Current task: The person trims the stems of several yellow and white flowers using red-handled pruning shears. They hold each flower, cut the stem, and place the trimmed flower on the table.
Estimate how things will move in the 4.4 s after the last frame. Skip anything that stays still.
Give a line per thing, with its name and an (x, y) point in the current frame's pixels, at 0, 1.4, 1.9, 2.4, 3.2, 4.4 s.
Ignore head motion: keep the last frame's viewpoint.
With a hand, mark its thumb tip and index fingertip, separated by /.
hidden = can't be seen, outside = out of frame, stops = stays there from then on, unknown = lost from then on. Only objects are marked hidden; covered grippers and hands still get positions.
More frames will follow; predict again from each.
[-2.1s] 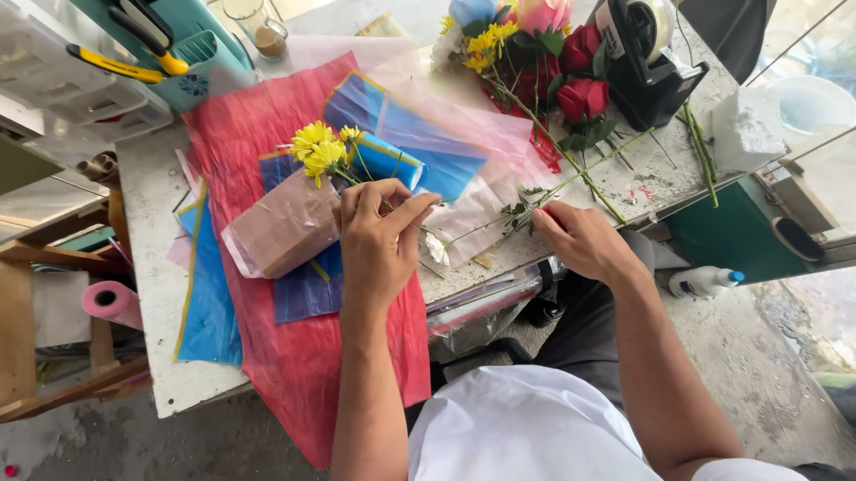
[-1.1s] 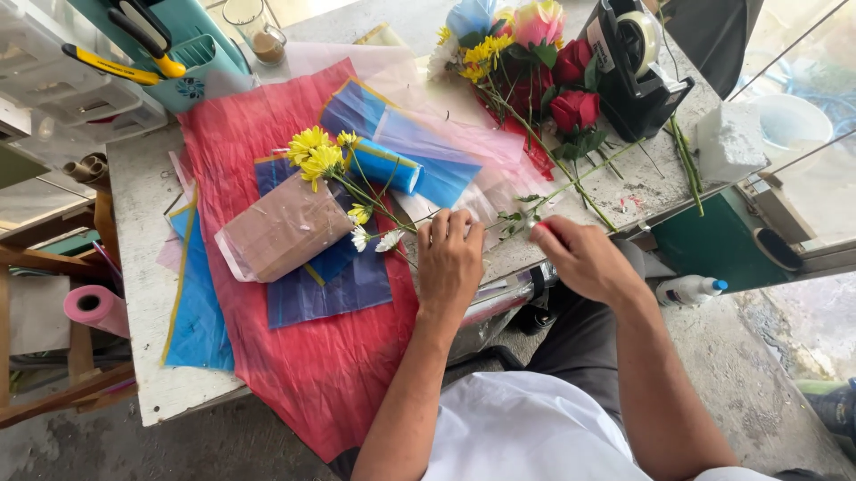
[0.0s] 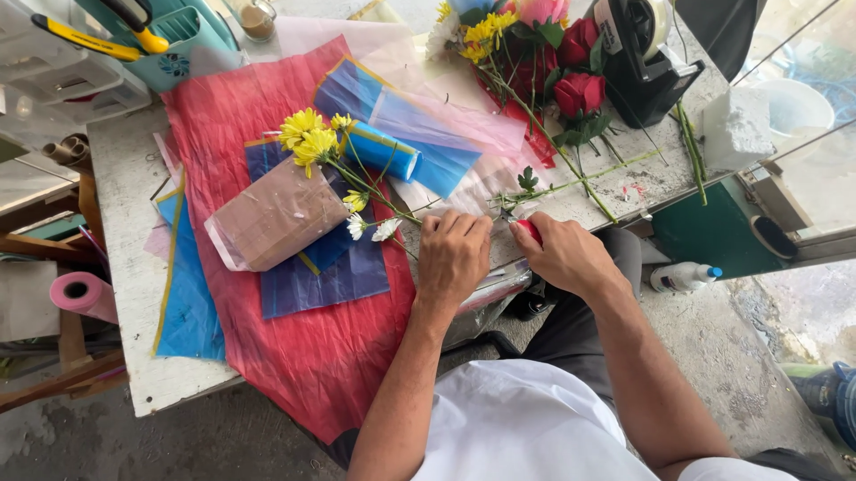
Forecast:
red-handled cutter: (528, 231) (541, 247) (549, 206) (555, 211) (792, 212) (805, 55)
small white flower sprig: (387, 230) (389, 230) (401, 212) (413, 197) stops
leafy stem piece: (524, 195) (533, 199) (520, 207) (519, 213) (745, 218) hidden
left hand: (486, 228)/(488, 230) (472, 226)/(472, 226) (405, 199)/(416, 195) (411, 201)/(429, 201) (416, 213)/(429, 202) (417, 212)/(428, 201)
right hand: (515, 227)/(532, 238) (522, 266)/(530, 249) (536, 216)/(538, 195) (540, 219)/(536, 207) (758, 228)/(748, 188) outside

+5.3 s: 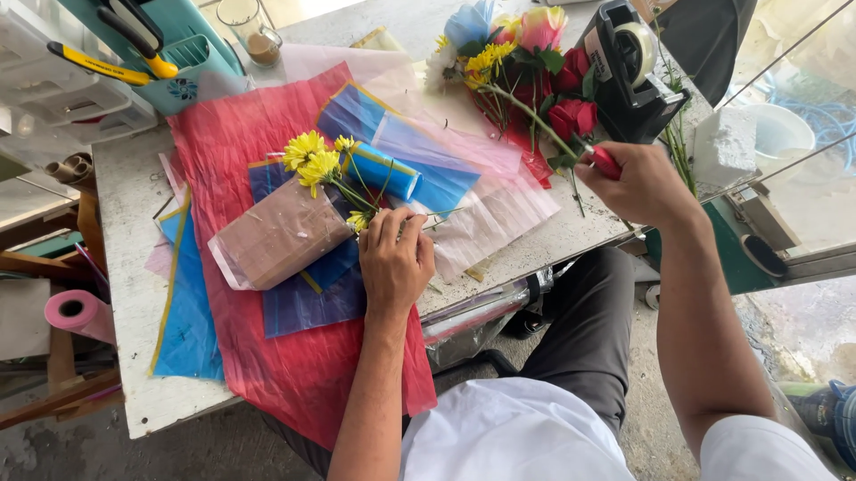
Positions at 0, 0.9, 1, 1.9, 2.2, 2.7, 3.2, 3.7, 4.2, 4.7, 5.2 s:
red-handled cutter: (602, 160) (570, 176) (571, 183) (560, 224) (524, 307) (603, 269) (620, 286) (586, 287) (594, 225) (615, 221) (553, 269)
large white chrysanthemum: (443, 71) (361, 62) (381, 90) (396, 7) (332, 88) (541, 100) (503, 72) (311, 235) (387, 265) (468, 350) (478, 340)
yellow flower sprig with bud: (481, 64) (462, 79) (464, 78) (380, 93) stops
left hand: (414, 229)/(425, 219) (417, 228)/(422, 216) (417, 227)/(422, 216) (427, 184)/(428, 166) (425, 209)/(443, 185) (489, 247)/(522, 258) (524, 281)/(559, 262) (497, 265)/(522, 252) (474, 263)/(473, 239) (504, 262)/(505, 284) (502, 261)/(510, 285)
right hand: (581, 175)/(590, 183) (541, 177)/(545, 178) (552, 187)/(552, 193) (532, 220)/(526, 232) (506, 314)/(490, 297) (567, 271)/(551, 254) (577, 287)/(564, 262) (549, 285)/(537, 270) (594, 225)/(560, 214) (588, 206)/(579, 193) (541, 266)/(542, 268)

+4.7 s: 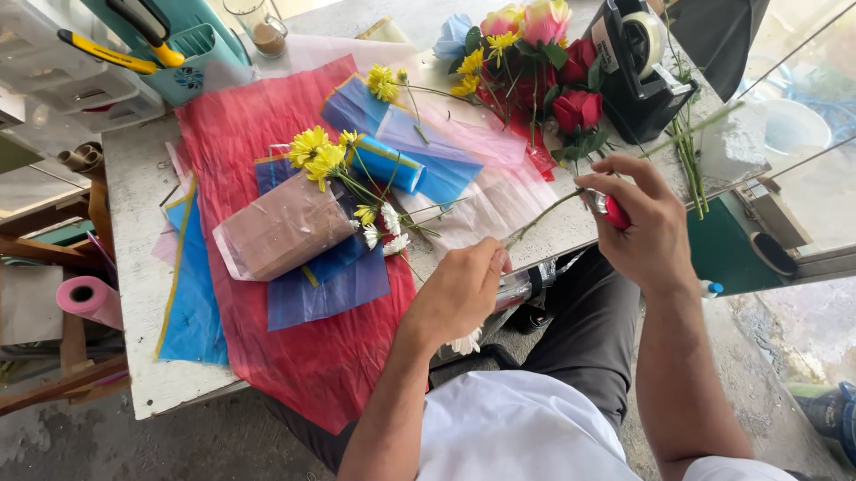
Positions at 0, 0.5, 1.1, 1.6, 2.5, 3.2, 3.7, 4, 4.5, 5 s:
red-handled cutter: (613, 210) (552, 259) (543, 256) (550, 275) (545, 277) (554, 275) (556, 265) (553, 261) (640, 180) (688, 162)
large white chrysanthemum: (464, 337) (475, 328) (471, 315) hidden hidden (480, 341) (473, 338) (468, 336) (461, 333) (446, 336)
long green stem piece: hidden (601, 158) (595, 179) (611, 216) (602, 209) (601, 207) (644, 155) (644, 155) (633, 166) hidden
left hand: (501, 250)/(503, 272) (500, 250)/(508, 274) (507, 240)/(498, 265) (525, 263)/(516, 272) (518, 268)/(512, 279) (524, 269)/(513, 287) (535, 275)/(534, 287) (497, 249)/(495, 258) (483, 253)/(489, 258) (461, 256)/(468, 261)
right hand: (586, 194)/(577, 182) (540, 256)/(541, 258) (535, 253)/(542, 251) (542, 272)/(543, 283) (533, 269)/(535, 277) (544, 270)/(541, 264) (558, 261)/(553, 268) (553, 258)/(549, 268) (626, 185)/(630, 164) (656, 160)/(651, 154)

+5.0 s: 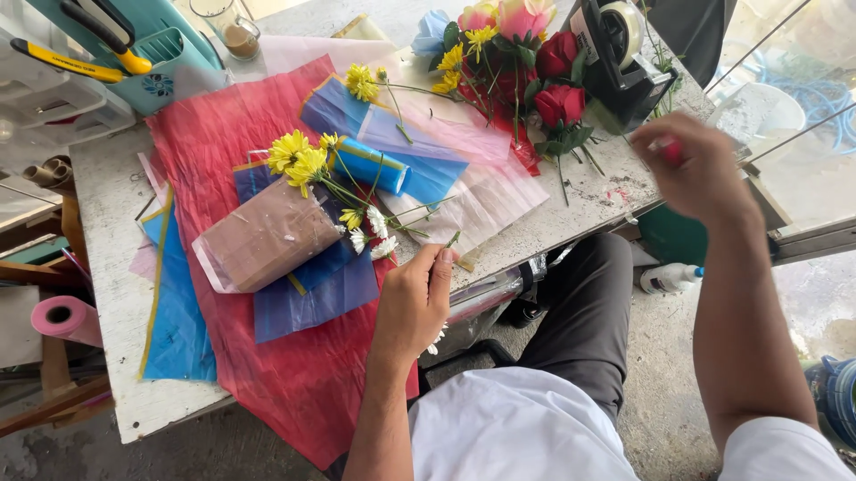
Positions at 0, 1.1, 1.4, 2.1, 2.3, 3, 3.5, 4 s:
red-handled cutter: (669, 150) (739, 83) (707, 112) (505, 210) (480, 198) (537, 178) (508, 121) (564, 102)
large white chrysanthemum: (436, 338) hidden hidden (364, 177) (370, 122) (339, 171) stops
yellow chrysanthemum: (480, 37) (480, 37) (480, 37) (480, 37) (480, 37) (480, 37) (480, 37) (501, 7)
left hand: (446, 256)/(455, 260) (462, 270)/(464, 272) (446, 254)/(456, 241) (450, 201)/(461, 186) (418, 248)/(416, 225) (421, 287)/(396, 254) (510, 262)/(491, 222) (494, 250)/(477, 209)
right hand: (637, 149)/(632, 143) (685, 98)/(724, 89) (664, 102)/(665, 106) (480, 220)/(478, 211) (447, 202)/(446, 202) (518, 189)/(520, 172) (508, 135)/(505, 118) (540, 68)/(539, 61)

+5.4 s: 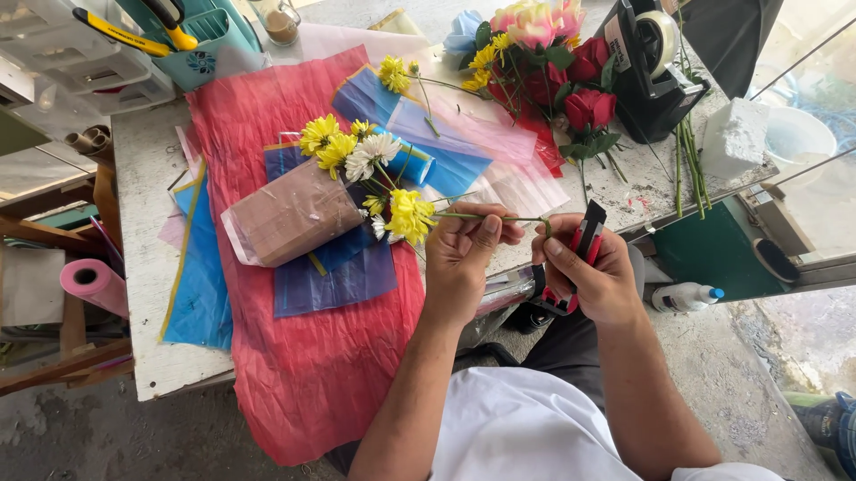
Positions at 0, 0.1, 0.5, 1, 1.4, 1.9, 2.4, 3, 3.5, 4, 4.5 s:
red-handled cutter: (579, 254) (581, 251) (607, 244) (613, 239) (555, 268) (562, 273) (572, 272) (574, 268) (568, 271) (571, 271) (564, 276)
yellow chrysanthemum: (409, 216) (411, 229) (466, 247) (516, 348) (509, 348) hidden hidden (520, 348) (514, 352) (515, 352) (506, 344)
left hand: (495, 217)/(501, 212) (497, 224)/(503, 220) (566, 297)/(556, 331) (536, 267)/(542, 279) (528, 262)/(535, 275) (539, 271)/(545, 283) (540, 271)/(544, 281) (540, 264)/(540, 270) (539, 269)/(550, 283) (538, 266)/(550, 280) (532, 272)/(535, 286)
right hand: (550, 244)/(543, 233) (549, 240)/(542, 231) (569, 252)/(561, 243) (571, 230)/(572, 223) (548, 263)/(537, 259) (552, 269)/(555, 274) (560, 262)/(562, 274) (563, 258)/(556, 266) (559, 266)/(548, 264) (562, 266)/(552, 262) (553, 273)/(556, 276)

